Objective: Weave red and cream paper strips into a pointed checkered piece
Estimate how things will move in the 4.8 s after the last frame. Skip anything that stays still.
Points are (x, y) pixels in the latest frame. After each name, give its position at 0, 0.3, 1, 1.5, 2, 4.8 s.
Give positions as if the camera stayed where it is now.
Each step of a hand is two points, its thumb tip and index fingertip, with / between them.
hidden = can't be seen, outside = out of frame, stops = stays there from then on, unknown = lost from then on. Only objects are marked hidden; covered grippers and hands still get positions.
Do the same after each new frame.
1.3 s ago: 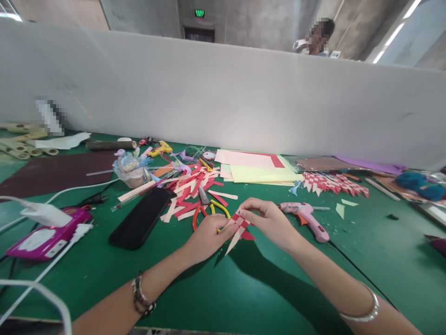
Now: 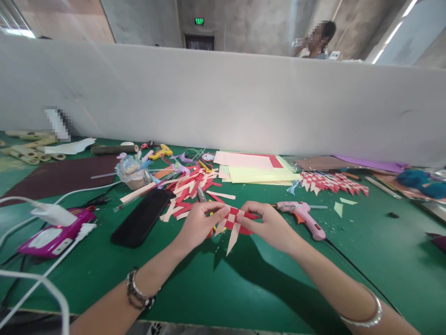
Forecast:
red and cream woven paper piece: (234, 221) (234, 222) (232, 221) (231, 215) (236, 214) (282, 188)
left hand: (231, 207)/(229, 217) (231, 210)/(229, 219) (227, 209)/(229, 214) (237, 218)/(224, 233) (240, 221)/(227, 235) unknown
right hand: (238, 217)/(241, 226) (237, 218)/(241, 227) (237, 219)/(241, 228) (238, 209)/(243, 224) (249, 208)/(250, 222) (285, 203)/(282, 204)

